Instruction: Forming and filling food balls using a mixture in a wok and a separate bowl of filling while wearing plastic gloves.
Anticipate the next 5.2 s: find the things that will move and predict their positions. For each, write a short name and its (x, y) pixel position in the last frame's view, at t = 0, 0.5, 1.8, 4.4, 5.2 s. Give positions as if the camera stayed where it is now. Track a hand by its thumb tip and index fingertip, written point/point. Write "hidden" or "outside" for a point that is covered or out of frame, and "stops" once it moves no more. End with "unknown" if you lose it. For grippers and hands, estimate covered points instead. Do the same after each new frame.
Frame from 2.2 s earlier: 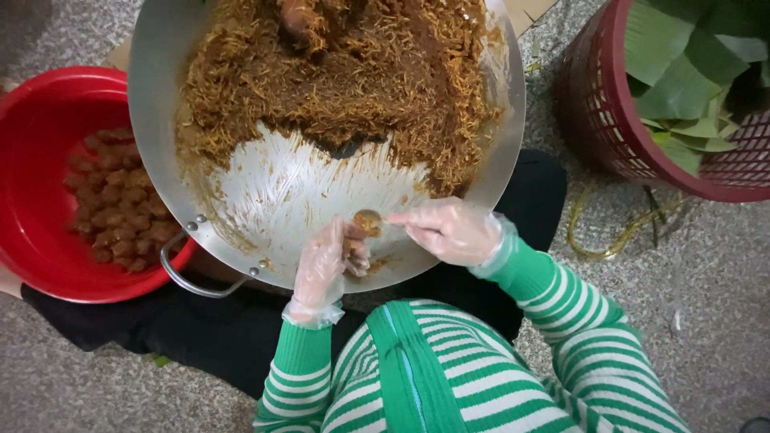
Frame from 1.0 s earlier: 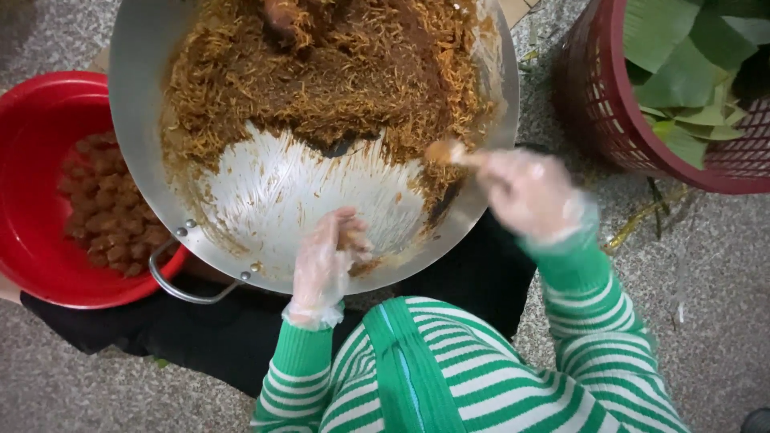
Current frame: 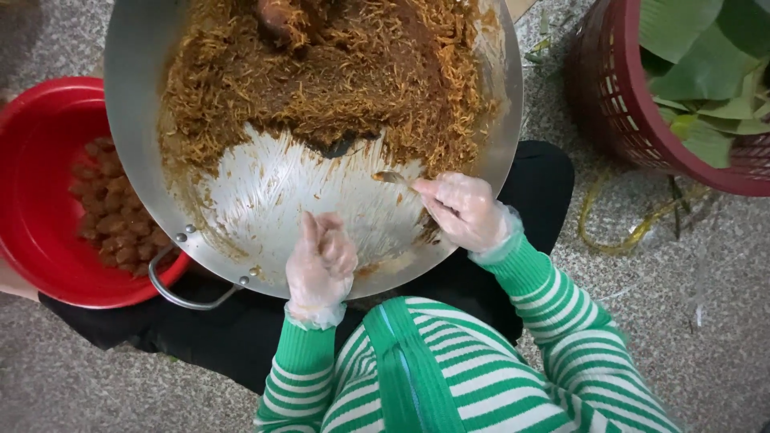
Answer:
small metal spoon: (395, 179) (394, 176) (393, 175) (358, 249) (410, 187)
brown food ball: (340, 242) (327, 233) (318, 242) hidden hidden
left hand: (303, 215)/(338, 215) (280, 225)/(334, 211) (294, 223)/(317, 210) (296, 243)/(350, 228) (324, 229)/(331, 203)
right hand: (426, 197)/(414, 186) (424, 193)/(413, 182) (424, 190)/(413, 178) (399, 256)/(378, 243) (445, 214)/(424, 190)

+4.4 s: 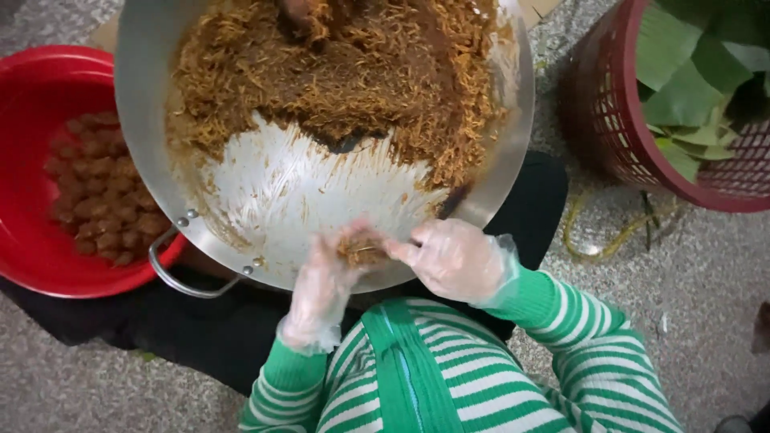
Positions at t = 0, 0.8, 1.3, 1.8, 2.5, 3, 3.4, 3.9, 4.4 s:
small metal spoon: (368, 245) (421, 187) (406, 191) (394, 187) (357, 263) (392, 220) (396, 210) (403, 198) (422, 186)
brown food ball: (356, 250) (341, 243) (317, 246) (291, 249) (343, 267) (327, 255) (329, 245) (329, 252) (327, 240)
left hand: (307, 236)/(360, 224) (334, 223)/(340, 198) (331, 219)/(325, 197) (266, 231)/(272, 208) (330, 239)/(350, 224) (316, 229)/(331, 209) (318, 231)/(325, 207) (324, 262)/(333, 234) (283, 229)/(333, 202)
right hand: (409, 254)/(388, 240) (455, 215)/(435, 190) (426, 207)/(416, 203) (401, 205)/(404, 211) (395, 264)/(379, 254) (431, 239)/(416, 226) (430, 235)/(418, 224) (434, 223)/(421, 213) (456, 212)/(441, 204)

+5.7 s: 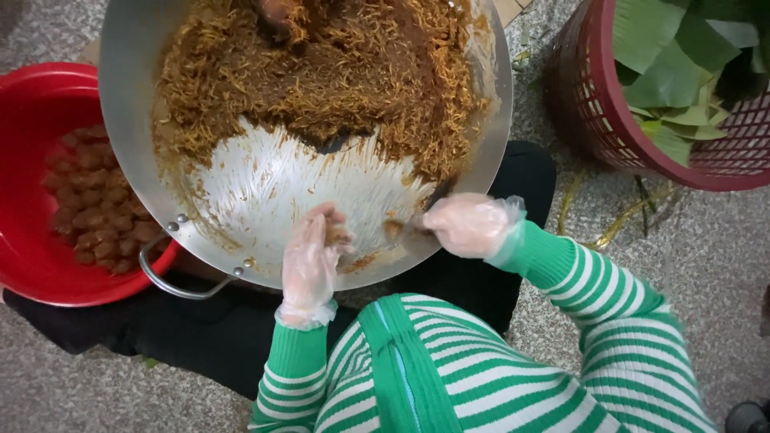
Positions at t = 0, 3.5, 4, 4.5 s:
small metal spoon: (403, 225) (427, 187) (404, 220) (394, 222)
brown food ball: (334, 235) (308, 243) (309, 245) (311, 229)
left hand: (314, 218)/(333, 208) (288, 221)/(310, 217) (294, 223)/(314, 228) (278, 224)/(302, 206)
right hand: (434, 225)/(433, 230) (498, 199)/(457, 182) (416, 219)/(431, 205) (426, 225)/(425, 224)

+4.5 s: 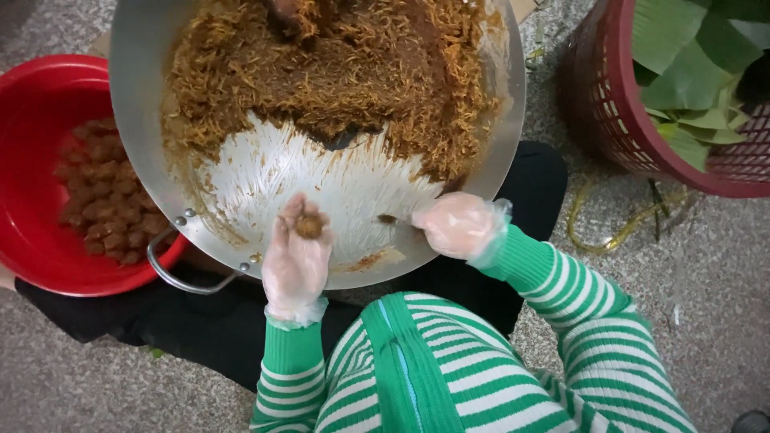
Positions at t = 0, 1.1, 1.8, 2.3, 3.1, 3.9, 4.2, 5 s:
small metal spoon: (393, 219) (344, 247) (341, 243) (339, 252) (363, 253) (377, 237) (374, 237) (394, 199)
brown food ball: (309, 225) (314, 246) (319, 242) (324, 246) (333, 249) (338, 240) (339, 243) (336, 229)
left hand: (276, 219)/(301, 201) (254, 235)/(303, 203) (270, 247)/(318, 209) (274, 231)/(322, 206) (319, 219)/(323, 209) (353, 237)/(352, 223) (359, 242)/(354, 229) (338, 228)/(344, 210)
right hand: (425, 223)/(425, 222) (406, 263)/(375, 251) (394, 261)/(368, 243) (385, 271)/(357, 249) (411, 250)/(392, 254) (429, 248)/(409, 241) (424, 251)/(403, 239) (444, 220)/(424, 214)

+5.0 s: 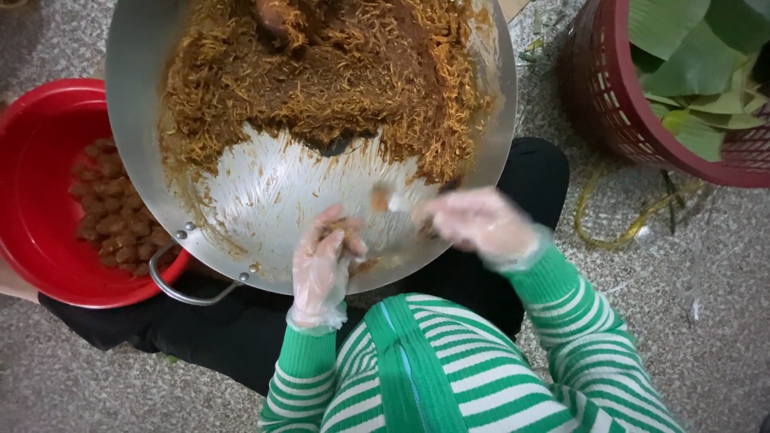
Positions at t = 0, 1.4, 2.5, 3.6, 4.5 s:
small metal spoon: (392, 201) (454, 136) hidden (375, 219) (398, 205)
brown food ball: (336, 232) (320, 241) (154, 301) hidden hidden
brown food ball: hidden hidden hidden (361, 221) (345, 227)
left hand: (337, 231)/(343, 213) (295, 229)/(315, 218) (133, 314)/(136, 285) (257, 228)/(286, 207) (332, 200)/(354, 212)
right hand: (442, 220)/(423, 214) (480, 172)/(471, 164) (439, 165)/(438, 149) (406, 218)/(399, 218) (450, 216)/(424, 210)

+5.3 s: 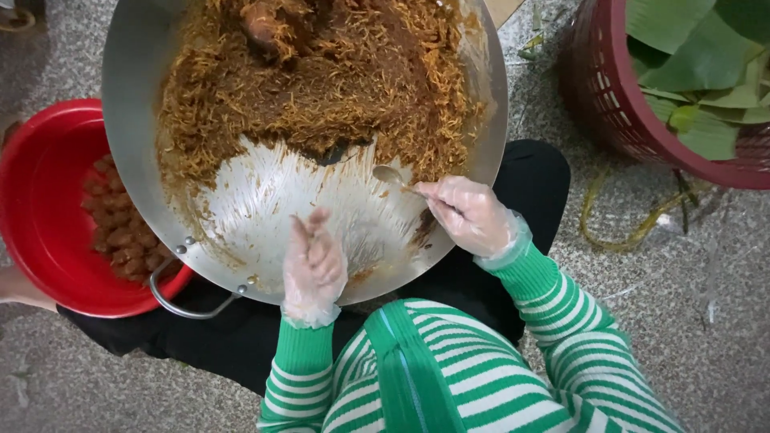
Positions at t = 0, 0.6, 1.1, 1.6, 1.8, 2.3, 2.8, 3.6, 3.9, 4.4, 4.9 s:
small metal spoon: (392, 177) (388, 177) (385, 179) (383, 208) (377, 202) hidden hidden hidden (376, 210) (350, 241) (354, 235)
brown food ball: (324, 235) (318, 236) (308, 231) (307, 247) (223, 281) (101, 326) hidden hidden hidden hidden hidden
brown food ball: hidden hidden hidden hidden hidden hidden hidden hidden (367, 211) (343, 244) (337, 240)
left hand: (293, 219)/(319, 208) (301, 230)/(314, 213) (310, 226)/(318, 216) (289, 241)/(295, 218) (207, 283)/(204, 269) (69, 335)/(57, 315) (79, 318)/(89, 288) (217, 299)/(217, 266) (272, 246)/(286, 219) (329, 229)/(356, 221) (328, 227)/(342, 206)
right hand: (431, 201)/(420, 192) (429, 203)/(416, 189) (427, 202)/(414, 191) (406, 214)/(402, 201) (420, 216)/(402, 209) (408, 172)/(411, 165) (398, 156)/(408, 145) (417, 152)/(419, 155) (410, 209)/(399, 211) (400, 244)/(369, 230) (408, 242)/(383, 233)

